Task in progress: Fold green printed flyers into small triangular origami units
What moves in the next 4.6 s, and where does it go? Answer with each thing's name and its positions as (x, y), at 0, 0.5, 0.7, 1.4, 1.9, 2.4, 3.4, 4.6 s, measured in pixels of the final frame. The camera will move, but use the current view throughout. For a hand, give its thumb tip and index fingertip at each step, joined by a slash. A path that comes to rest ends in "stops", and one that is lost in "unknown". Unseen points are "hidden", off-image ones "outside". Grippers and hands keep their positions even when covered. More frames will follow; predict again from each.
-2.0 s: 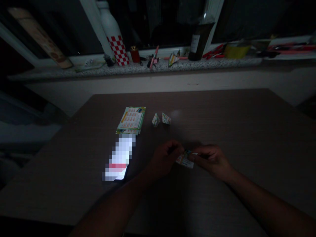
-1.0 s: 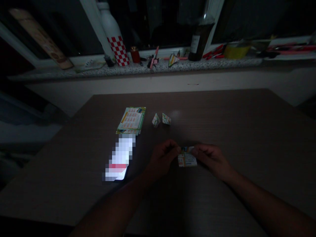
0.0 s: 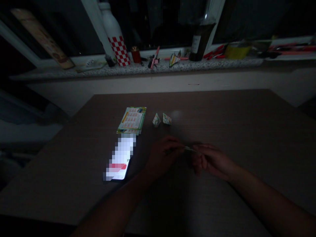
small folded printed flyer: (189, 149) (192, 153) (190, 157) (186, 151) (189, 155) stops
left hand: (183, 151)/(185, 149) (185, 154)/(186, 155) (185, 154)/(186, 155) (183, 151)/(182, 152) (186, 156)/(185, 156) (188, 159)/(189, 160) (188, 154)/(187, 154) (186, 159)/(186, 161)
right hand: (194, 147)/(193, 157) (188, 156)/(188, 153) (188, 156)/(187, 156) (191, 153)/(189, 149) (193, 158)/(192, 157) (194, 159)/(194, 162) (192, 152)/(191, 153) (196, 159)/(197, 160)

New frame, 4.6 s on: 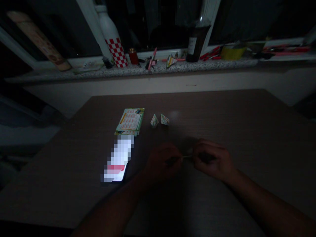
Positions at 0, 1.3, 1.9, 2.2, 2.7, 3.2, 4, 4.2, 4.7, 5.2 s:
small folded printed flyer: (187, 157) (187, 157) (187, 154) (184, 153) (184, 154) (184, 154) (185, 154) (185, 152) (182, 153) (183, 144)
left hand: (183, 159)/(184, 160) (184, 160)/(185, 157) (180, 155)/(181, 155) (180, 155)/(180, 152) (183, 157)/(183, 156) (184, 159)/(185, 157) (178, 157)/(179, 151) (183, 152)/(184, 153) (186, 154)/(183, 155) (186, 151)/(183, 144)
right hand: (193, 159)/(194, 160) (190, 160)/(190, 157) (191, 156)/(190, 153) (192, 155)/(190, 154) (193, 158)/(191, 157) (191, 162)/(186, 162) (194, 156)/(192, 157) (190, 154)/(189, 149) (189, 155)/(188, 157) (188, 149)/(187, 149)

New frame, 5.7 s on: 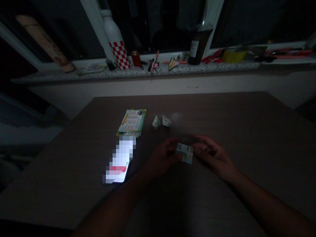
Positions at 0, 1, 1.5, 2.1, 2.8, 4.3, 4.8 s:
small folded printed flyer: (185, 153) (188, 154) (188, 155) (191, 155) (189, 153) (188, 154) (186, 154)
left hand: (185, 156)/(182, 142) (184, 163)/(181, 152) (183, 157)/(182, 156) (186, 163)/(187, 160) (185, 156)/(186, 158) (187, 155)/(175, 155) (185, 153)/(168, 157)
right hand: (194, 151)/(190, 142) (196, 162)/(190, 149) (197, 157)/(191, 154) (194, 164)/(188, 157) (193, 155)/(193, 156) (190, 154)/(196, 151) (192, 153)/(191, 143)

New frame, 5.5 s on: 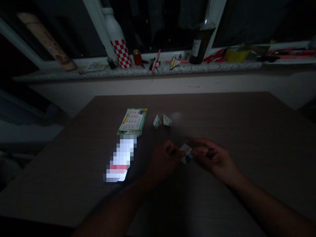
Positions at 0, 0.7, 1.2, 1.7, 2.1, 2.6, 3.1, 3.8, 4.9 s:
left hand: (185, 151)/(174, 155) (186, 152)/(171, 154) (184, 154)/(171, 154) (180, 155)/(181, 155) (179, 157)/(183, 155) (182, 159)/(182, 158) stops
right hand: (193, 152)/(190, 143) (190, 153)/(192, 143) (188, 152)/(199, 150) (188, 154)/(185, 149) (188, 153)/(182, 150) (187, 153)/(186, 153) (188, 154)/(186, 154) (185, 158)/(185, 155) (192, 147)/(191, 151)

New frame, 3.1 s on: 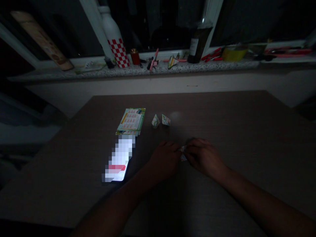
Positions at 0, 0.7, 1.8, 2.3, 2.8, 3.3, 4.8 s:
left hand: (180, 158)/(182, 156) (179, 158)/(182, 158) (181, 158)/(181, 157) (181, 160)/(183, 155) (180, 153)/(180, 148) (180, 160)/(180, 158) (177, 150)/(176, 150)
right hand: (186, 154)/(184, 153) (184, 157)/(183, 154) (190, 146)/(189, 150) (191, 151)/(188, 151) (187, 156)/(185, 149) (189, 157)/(185, 156) (186, 149)/(190, 153)

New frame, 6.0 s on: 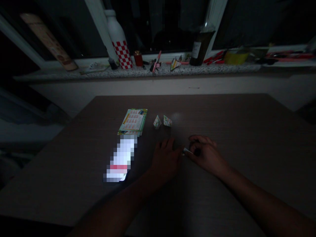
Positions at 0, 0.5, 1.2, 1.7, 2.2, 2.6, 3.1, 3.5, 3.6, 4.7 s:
left hand: (181, 155)/(184, 146) (182, 154)/(184, 147) (181, 155)/(184, 152) (184, 157)/(185, 155) (187, 155)/(186, 156) (186, 154)/(187, 154) (185, 152)/(185, 153) stops
right hand: (186, 152)/(191, 155) (194, 152)/(193, 154) (191, 155)/(187, 151) (191, 158)/(188, 158) (191, 157)/(189, 158) (192, 156)/(190, 156) (194, 155)/(190, 154) stops

